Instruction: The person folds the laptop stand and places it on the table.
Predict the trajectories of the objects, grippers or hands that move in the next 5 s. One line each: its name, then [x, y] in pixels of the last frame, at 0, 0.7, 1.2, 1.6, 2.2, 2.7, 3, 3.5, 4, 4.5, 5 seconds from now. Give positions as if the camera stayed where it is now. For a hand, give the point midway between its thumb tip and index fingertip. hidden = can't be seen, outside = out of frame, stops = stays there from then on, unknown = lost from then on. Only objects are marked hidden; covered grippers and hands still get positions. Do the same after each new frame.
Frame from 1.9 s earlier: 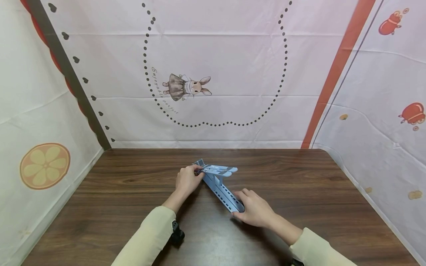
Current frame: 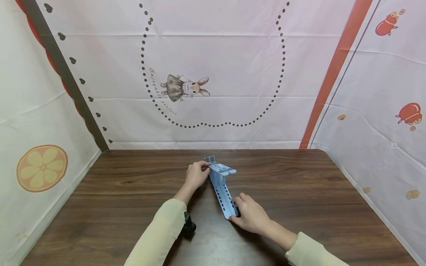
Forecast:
left hand: [207, 166] [209, 165] [210, 165] [210, 165] [210, 164] [210, 164] [209, 165] [207, 170] [206, 174] [209, 175] [213, 177]
right hand: [229, 211] [228, 212] [226, 209] [225, 209] [222, 209] [221, 209] [222, 207] [225, 192] [229, 179] [224, 175] [222, 178]

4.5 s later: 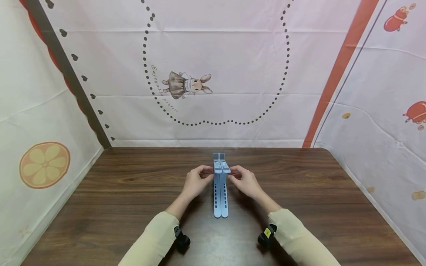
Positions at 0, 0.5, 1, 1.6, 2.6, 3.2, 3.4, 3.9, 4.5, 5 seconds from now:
right hand: [226, 174] [224, 176] [223, 176] [223, 174] [223, 174] [224, 172] [224, 171] [225, 170] [225, 167] [224, 165]

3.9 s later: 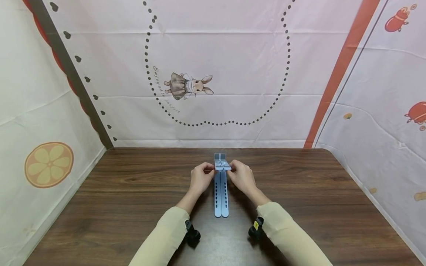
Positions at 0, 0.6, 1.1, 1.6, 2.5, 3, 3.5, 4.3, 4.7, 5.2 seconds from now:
left hand: [213, 169] [212, 167] [212, 165] [212, 165] [213, 166] [212, 171] [212, 175] [212, 179] stops
right hand: [226, 170] [226, 168] [225, 165] [225, 165] [225, 167] [225, 170] [225, 175] [225, 178] stops

